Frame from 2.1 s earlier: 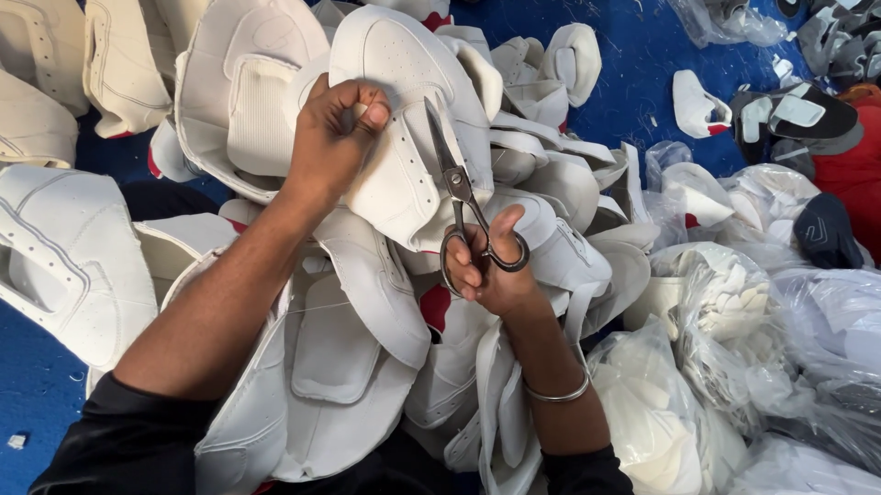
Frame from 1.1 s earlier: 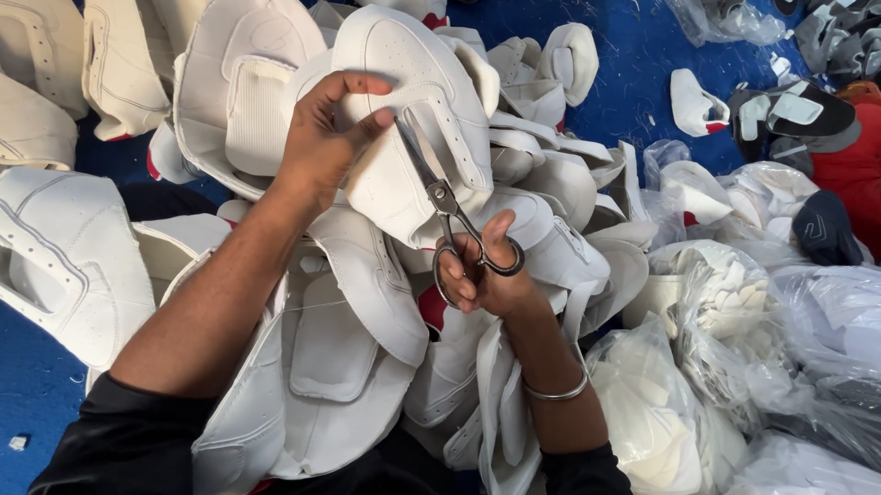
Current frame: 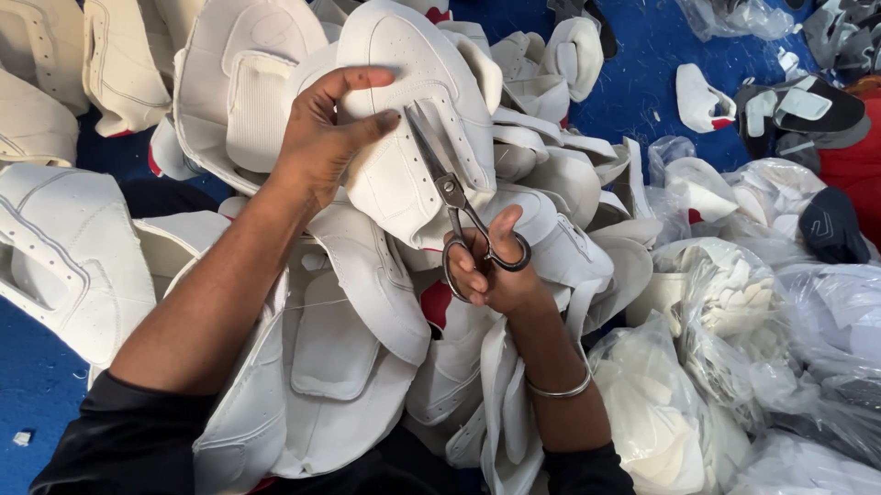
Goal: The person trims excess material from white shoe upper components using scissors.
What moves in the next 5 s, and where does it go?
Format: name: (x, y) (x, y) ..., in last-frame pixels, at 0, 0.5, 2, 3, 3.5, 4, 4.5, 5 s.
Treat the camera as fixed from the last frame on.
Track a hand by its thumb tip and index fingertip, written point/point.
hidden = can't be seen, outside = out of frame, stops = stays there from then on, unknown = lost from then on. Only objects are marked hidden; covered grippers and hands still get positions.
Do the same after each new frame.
metal scissors: (450, 190) (451, 186) (501, 170) (592, 187) (583, 185) (499, 167) (457, 179) (456, 181)
white shoe upper with red heel tab: (416, 121) (419, 118) (392, 81) (472, 114) (453, 122) (413, 88) (408, 76) (421, 85)
left hand: (396, 120)/(392, 81) (377, 128)/(387, 69) (349, 85)/(279, 7) (417, 153)/(405, 70) (414, 124)/(407, 125) (379, 92)/(374, 74) (384, 100)/(364, 62) (409, 134)/(377, 65)
right hand: (521, 214)/(473, 268) (516, 221)/(470, 266) (540, 229)/(484, 251) (525, 203)/(513, 169) (487, 210)/(491, 194) (471, 216)/(466, 218) (459, 215)/(487, 218) (460, 213)/(492, 220)

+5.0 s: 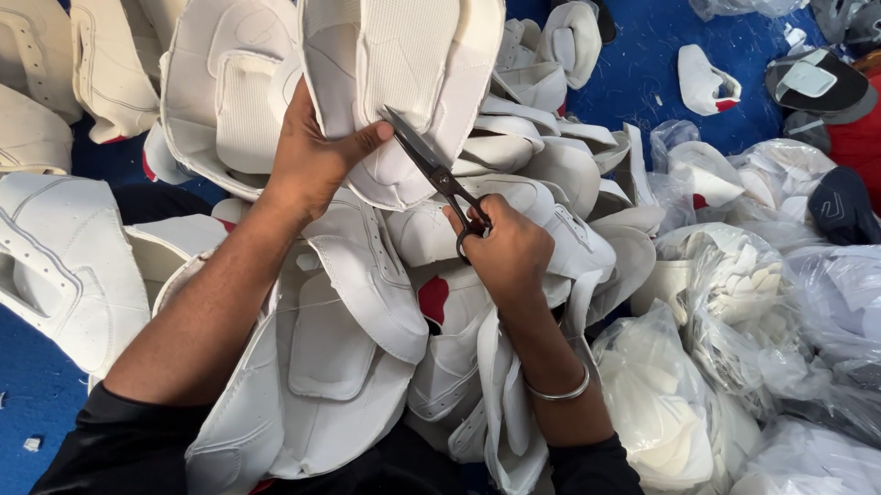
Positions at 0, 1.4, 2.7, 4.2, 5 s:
metal scissors: (442, 179) (451, 175) (475, 167) (576, 179) (587, 244)
white shoe upper with red heel tab: (399, 83) (378, 80) (386, 85) (427, 153) (447, 173)
left hand: (389, 132)/(354, 64) (363, 120)/(330, 59) (360, 117)/(335, 65) (363, 106)/(352, 53) (435, 171)/(445, 170)
right hand: (447, 211)/(480, 218) (438, 219)/(486, 229) (457, 205)/(493, 225) (484, 227)/(499, 212) (495, 200)/(546, 193)

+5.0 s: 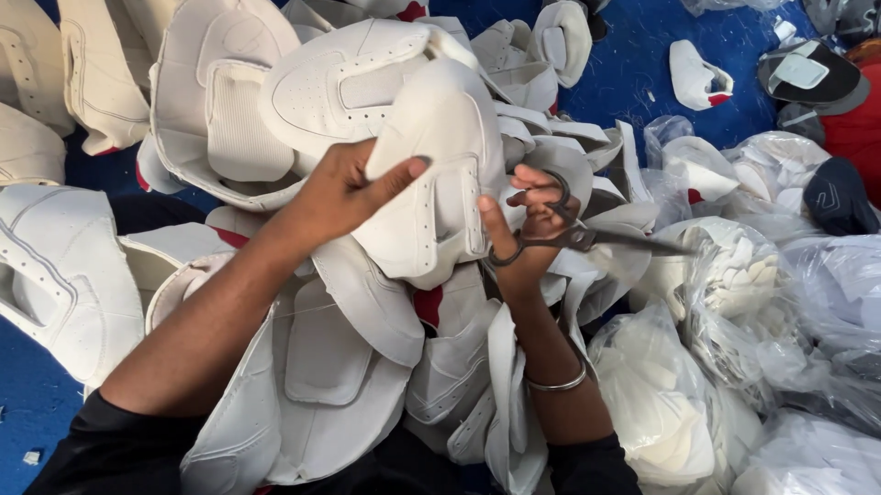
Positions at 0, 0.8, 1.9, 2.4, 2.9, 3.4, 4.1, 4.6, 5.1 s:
metal scissors: (578, 238) (586, 209) (452, 185) (452, 186) (454, 186) (503, 180) (538, 161) (578, 171) (618, 175)
white shoe upper with red heel tab: (434, 172) (425, 162) (364, 77) (389, 85) (399, 90) (396, 86) (433, 127) (424, 159) (702, 103)
left hand: (421, 170)/(433, 169) (412, 154)/(417, 158) (339, 120)/(321, 69) (370, 145)/(362, 104) (377, 147)/(373, 115) (372, 136)/(367, 111) (381, 213)/(420, 216) (241, 104)/(279, 104) (347, 122)/(305, 68)
right hand: (484, 197)/(535, 188) (520, 187)/(540, 195) (430, 227)/(479, 235) (434, 221)/(481, 232) (440, 213)/(487, 229) (467, 207)/(497, 224) (496, 216)/(495, 207) (483, 233)/(503, 209) (560, 182)/(551, 175)

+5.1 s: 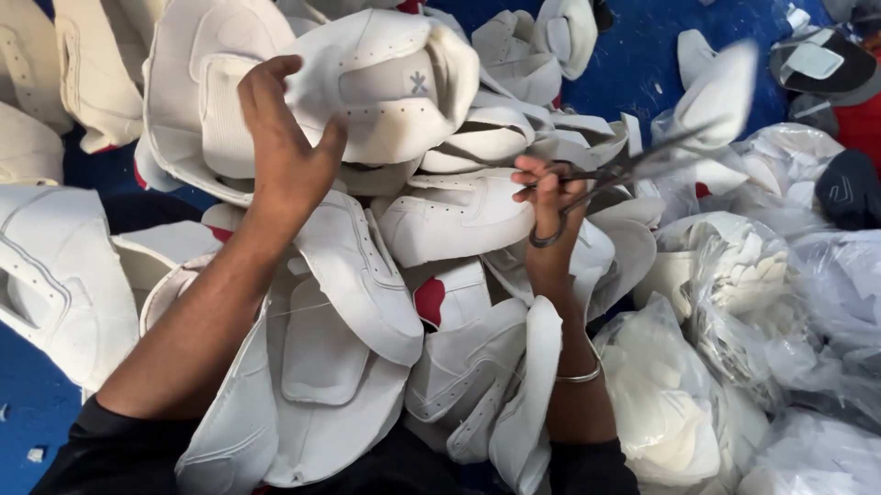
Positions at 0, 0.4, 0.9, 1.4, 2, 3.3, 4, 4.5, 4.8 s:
metal scissors: (615, 172) (617, 171) (523, 171) (441, 175) (549, 161) (429, 202) (441, 196) stops
white shoe upper with red heel tab: (379, 85) (379, 85) (391, 86) (204, 41) (444, 103) (347, 82) (359, 84) (358, 87) (365, 90)
left hand: (337, 122)/(292, 68) (325, 163)/(312, 65) (315, 150)/(319, 93) (259, 67)/(281, 69) (398, 194)/(381, 151) (332, 116)/(306, 98) (337, 119)/(311, 104) (336, 123)/(306, 104) (333, 125)/(311, 110)
right hand: (555, 180)/(546, 172) (560, 175)/(542, 172) (483, 206)/(481, 211) (453, 238)/(438, 238) (504, 201)/(483, 188) (496, 258)/(453, 280) (517, 227)/(474, 270) (508, 235)/(475, 272) (511, 239)/(474, 270)

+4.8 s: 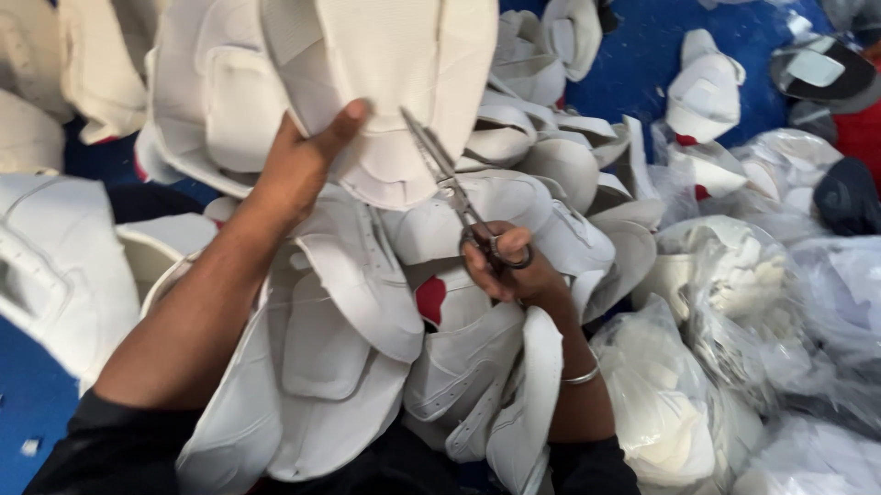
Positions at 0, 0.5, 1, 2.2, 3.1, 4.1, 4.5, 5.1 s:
metal scissors: (454, 193) (439, 192) (441, 173) (435, 187) (434, 190) (544, 184) (602, 183) (610, 200)
white shoe upper with red heel tab: (383, 83) (368, 60) (341, 59) (394, 98) (406, 108) (476, 137) (374, 92) (449, 157)
left hand: (352, 116)/(326, 101) (335, 103)/(312, 63) (319, 110)/(310, 82) (342, 122)/(349, 116) (350, 124)/(360, 119) (392, 169)/(403, 133) (332, 113)/(337, 104) (391, 171)/(400, 154)
right hand: (524, 234)/(483, 265) (475, 261)/(446, 271) (437, 223)/(471, 215) (441, 221)/(473, 227) (440, 221)/(471, 226) (467, 220)/(504, 195) (526, 187)/(542, 189) (529, 190)/(552, 188)

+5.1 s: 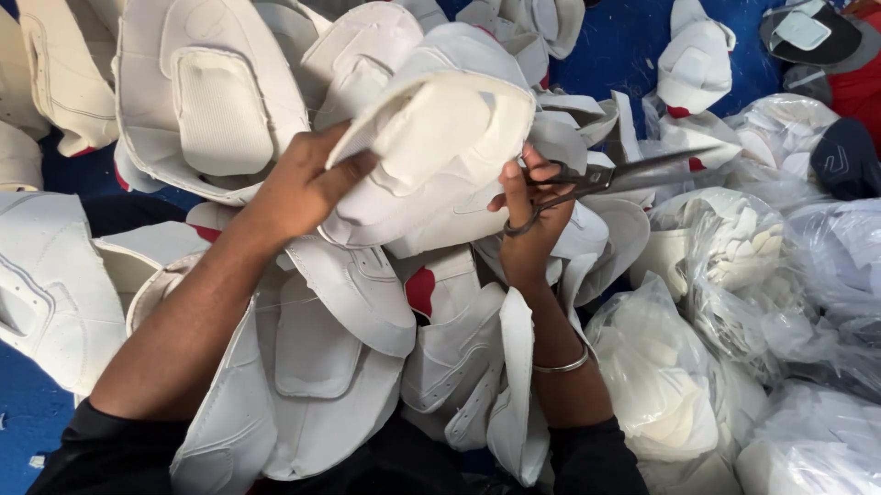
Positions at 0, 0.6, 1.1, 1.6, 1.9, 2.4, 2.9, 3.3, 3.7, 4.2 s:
metal scissors: (595, 179) (586, 171) (576, 181) (591, 174) (575, 162) (561, 166) (558, 165) (553, 166) (552, 166) (561, 170)
white shoe upper with red heel tab: (429, 144) (358, 76) (487, 154) (458, 156) (432, 152) (415, 130) (419, 130) (415, 132) (414, 131) (422, 129)
left hand: (370, 161)/(380, 145) (318, 104)/(299, 85) (407, 248)/(448, 162) (394, 191)/(388, 145) (379, 234)/(409, 176) (369, 169)/(380, 124) (364, 165)/(378, 125) (359, 157)/(372, 118) (359, 155)/(372, 121) (372, 169)/(371, 98)
right hand: (512, 174)/(536, 170) (514, 176)/(535, 175) (463, 235)/(473, 196) (525, 204)/(499, 158) (462, 216)/(511, 172) (483, 186)/(485, 164) (473, 195)/(482, 169) (469, 198)/(476, 168) (469, 199)/(476, 171) (473, 197)/(483, 170)

